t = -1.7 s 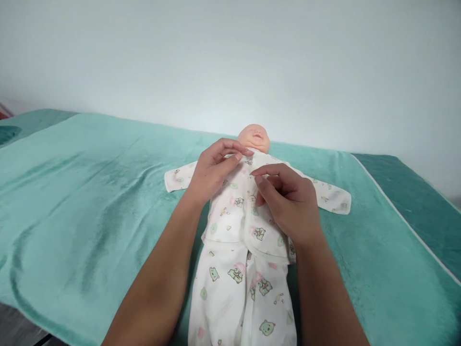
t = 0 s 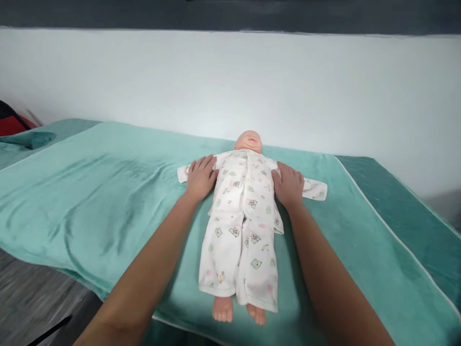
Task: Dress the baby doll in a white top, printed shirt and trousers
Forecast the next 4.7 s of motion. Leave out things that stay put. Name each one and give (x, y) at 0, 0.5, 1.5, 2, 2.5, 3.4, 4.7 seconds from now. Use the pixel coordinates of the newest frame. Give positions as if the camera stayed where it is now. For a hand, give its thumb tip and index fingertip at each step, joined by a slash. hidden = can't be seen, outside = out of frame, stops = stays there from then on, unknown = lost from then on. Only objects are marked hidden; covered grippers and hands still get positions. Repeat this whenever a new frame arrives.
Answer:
white printed baby trousers: (240, 258) (240, 258) (240, 258) (240, 258) (240, 258) (240, 258) (240, 244)
left hand: (216, 170)/(218, 158) (186, 177)/(182, 165) (180, 170)/(173, 155) (174, 167)/(173, 156) (177, 172)/(178, 167) (198, 273)/(206, 254) (237, 308)/(247, 292)
right hand: (276, 170)/(277, 163) (314, 191)/(321, 186) (324, 194)/(328, 182) (318, 192)/(324, 181) (315, 189)/(316, 185) (282, 263)/(273, 249) (259, 311)/(267, 304)

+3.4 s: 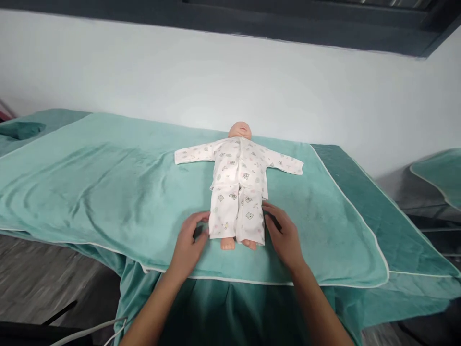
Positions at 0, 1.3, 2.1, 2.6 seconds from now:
left hand: (207, 228)/(212, 216) (238, 245)/(245, 231) (213, 174)/(210, 170) (227, 163)/(225, 154)
right hand: (269, 216)/(262, 208) (253, 245)/(258, 241) (275, 178)/(274, 178) (265, 169)/(257, 164)

